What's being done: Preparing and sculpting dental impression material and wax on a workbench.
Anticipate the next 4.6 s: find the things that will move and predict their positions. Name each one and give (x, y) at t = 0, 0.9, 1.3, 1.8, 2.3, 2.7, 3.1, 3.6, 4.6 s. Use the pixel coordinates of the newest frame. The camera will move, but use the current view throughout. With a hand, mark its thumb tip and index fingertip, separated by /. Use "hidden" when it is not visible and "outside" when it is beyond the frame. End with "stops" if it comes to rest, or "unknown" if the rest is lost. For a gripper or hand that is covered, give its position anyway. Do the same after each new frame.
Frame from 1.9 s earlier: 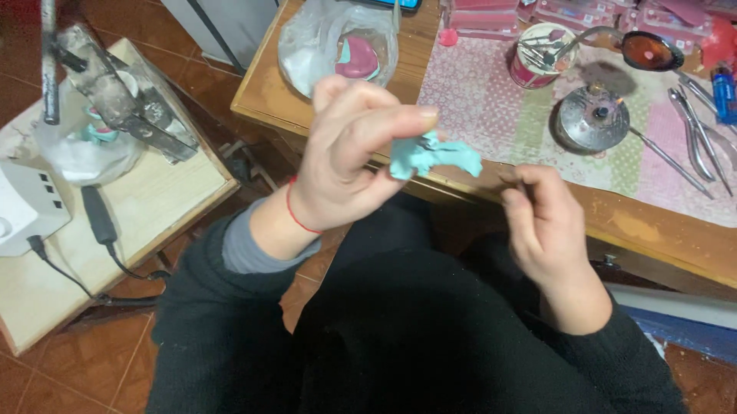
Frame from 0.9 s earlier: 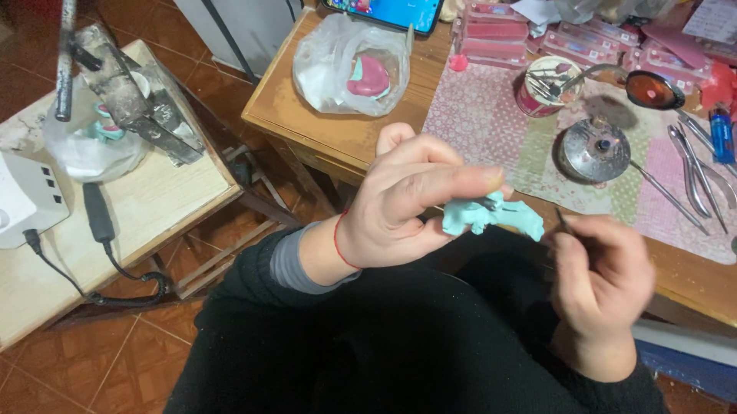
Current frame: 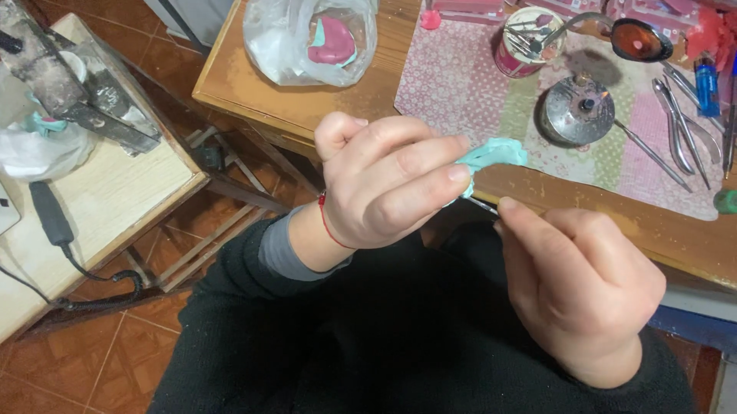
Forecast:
teal dental arch model: (488, 156) (477, 161) (475, 152) (464, 170) (451, 172) (421, 152) (291, 120) (381, 128) (484, 184)
metal scalpel: (486, 207) (482, 202) (480, 218) (541, 195) (569, 199) (566, 196) (481, 219) (507, 251) hidden
left hand: (454, 167)/(458, 167) (463, 167)/(448, 167) (455, 151)/(456, 148) (476, 185)/(471, 105) (457, 215)/(464, 99) (429, 194)/(425, 94) (316, 153)/(312, 78) (443, 165)/(409, 81) (515, 218)/(505, 127)
right hand: (508, 215)/(513, 202) (503, 215)/(511, 205) (509, 223)/(521, 215) (552, 201)/(564, 195) (572, 207)/(579, 205) (582, 205)/(588, 184) (483, 227)/(503, 220) (540, 220)/(547, 202) (695, 19)/outside

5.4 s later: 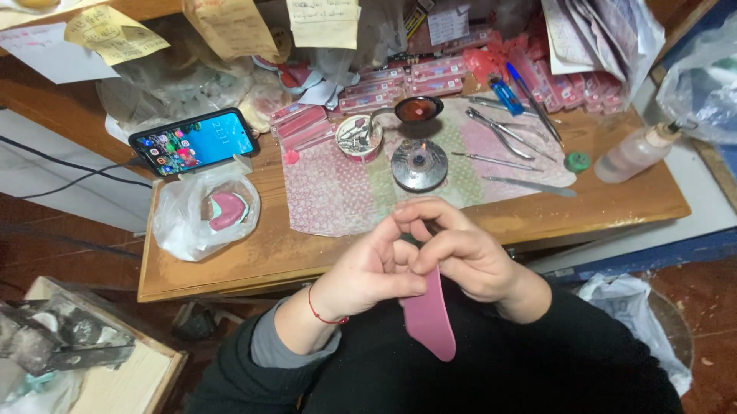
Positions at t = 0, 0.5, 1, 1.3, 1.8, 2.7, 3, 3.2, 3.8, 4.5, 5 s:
pink wax sheet: (428, 313) (429, 204) (432, 156) (430, 152) (412, 162) (415, 155) (396, 140) (401, 148) (415, 156) (440, 122) (411, 142)
pink cup of dental burs: (359, 138) (359, 138) (370, 124) (369, 118) (365, 110) (364, 95) stops
metal ladle of melted wax: (418, 109) (418, 109) (418, 109) (423, 94) (420, 84) stops
left hand: (416, 282)/(426, 230) (391, 178)/(391, 167) (381, 156)/(371, 66) (379, 147)/(370, 64) (380, 136)/(367, 66) (402, 148)/(393, 167) (384, 142)/(382, 156) (389, 147)/(385, 164) (406, 153)/(401, 168) (390, 128)/(378, 151) (393, 133)/(394, 152)
right hand: (432, 262)/(429, 267) (455, 189)/(463, 174) (457, 147)/(472, 140) (454, 151)/(469, 146) (441, 156)/(454, 151) (443, 156)/(456, 150) (436, 165)/(461, 137) (425, 176)/(454, 145) (443, 153)/(453, 141) (462, 126)/(476, 125) (436, 139)/(451, 136)

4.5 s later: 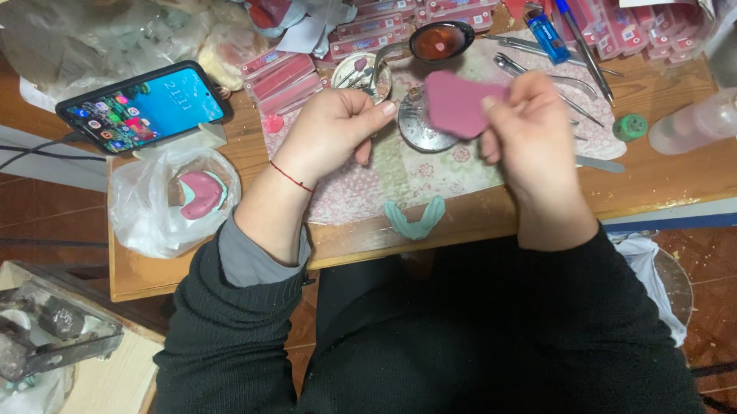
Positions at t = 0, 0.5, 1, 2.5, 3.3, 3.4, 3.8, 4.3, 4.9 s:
pink wax sheet: (463, 105) (425, 138) (405, 119) (457, 99) (402, 109) (412, 118) (430, 140) (473, 98) (456, 108)
left hand: (393, 108)/(378, 137) (397, 115)/(398, 138) (378, 105)/(375, 123) (381, 95)/(363, 126) (382, 111)/(382, 131) (387, 122)/(386, 136) (402, 126)/(399, 115) (376, 101)/(352, 99) (392, 112)/(382, 132)
right hand: (486, 100)/(506, 100) (453, 122)/(473, 118) (473, 113)/(481, 103) (483, 114)/(500, 110) (473, 114)/(482, 114) (472, 112)/(474, 117) (472, 129)/(477, 113) (498, 105)/(514, 97) (483, 114)/(498, 110)

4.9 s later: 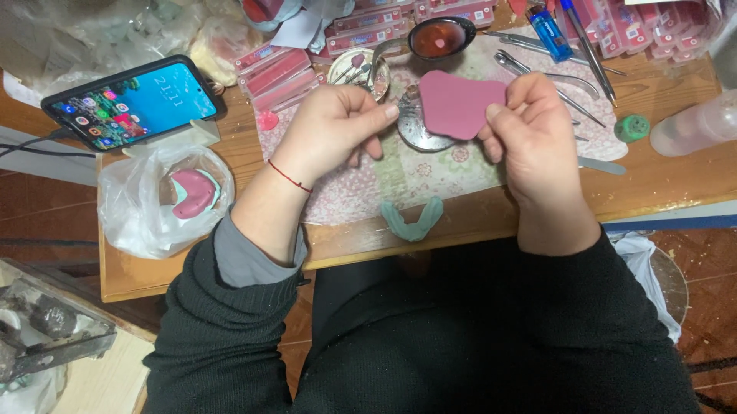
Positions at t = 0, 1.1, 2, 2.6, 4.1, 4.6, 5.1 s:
pink wax sheet: (459, 105) (422, 106) (468, 88) (419, 126) (446, 119) (444, 115) (400, 117)
left hand: (393, 109)/(383, 129) (383, 105)/(380, 113) (388, 112)/(364, 105) (394, 123)/(386, 142) (387, 103)/(375, 91) (383, 100)/(366, 104) (371, 98)/(374, 119)
right hand: (487, 111)/(503, 108) (477, 114)/(481, 113) (492, 109)/(508, 101) (455, 139)/(470, 129) (480, 113)/(497, 101) (480, 112)/(497, 103) (471, 117)/(483, 107)

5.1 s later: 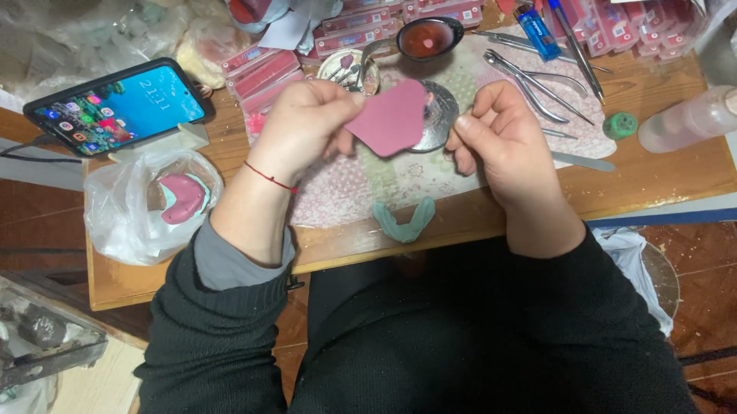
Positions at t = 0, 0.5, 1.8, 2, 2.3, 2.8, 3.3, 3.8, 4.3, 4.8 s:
pink wax sheet: (390, 118) (396, 126) (419, 124) (454, 90) (409, 121) (397, 105) (421, 133) (426, 125) (455, 100) (403, 124)
left hand: (361, 99)/(364, 120) (369, 103)/(367, 123) (373, 101)/(353, 94) (374, 101)/(350, 106) (380, 115)/(379, 130) (368, 103)/(368, 120) (385, 124)/(382, 108) (375, 109)/(355, 98) (372, 102)/(348, 103) (368, 108)/(371, 121)
right hand: (461, 117)/(472, 107) (464, 115)/(472, 109) (462, 127)/(478, 115) (483, 104)/(502, 98) (457, 124)/(471, 118) (475, 105)/(491, 104) (470, 116)/(470, 106) (467, 116)/(482, 102) (483, 102)/(501, 95) (459, 118)/(472, 108)

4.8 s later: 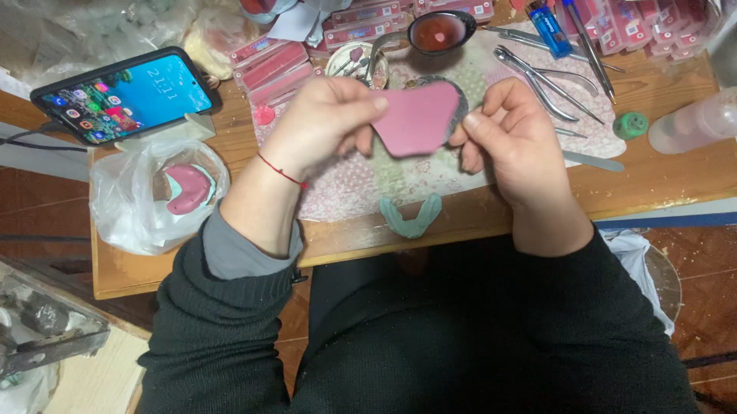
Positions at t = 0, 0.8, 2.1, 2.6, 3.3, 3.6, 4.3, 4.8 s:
pink wax sheet: (415, 120) (415, 119) (436, 111) (419, 112) (422, 116) (433, 120) (450, 104) (421, 147)
left hand: (380, 102)/(382, 115) (385, 106)/(385, 115) (383, 91)/(355, 88) (390, 104)/(389, 123) (394, 111)/(391, 128) (395, 113)/(394, 99) (387, 93)/(373, 79) (402, 115)/(395, 135)
right hand: (472, 115)/(486, 105) (483, 107)/(493, 101) (477, 117)/(490, 107) (473, 113)/(485, 109) (489, 99)/(494, 104) (498, 98)/(481, 101) (494, 101)/(513, 93) (466, 128)/(483, 115)

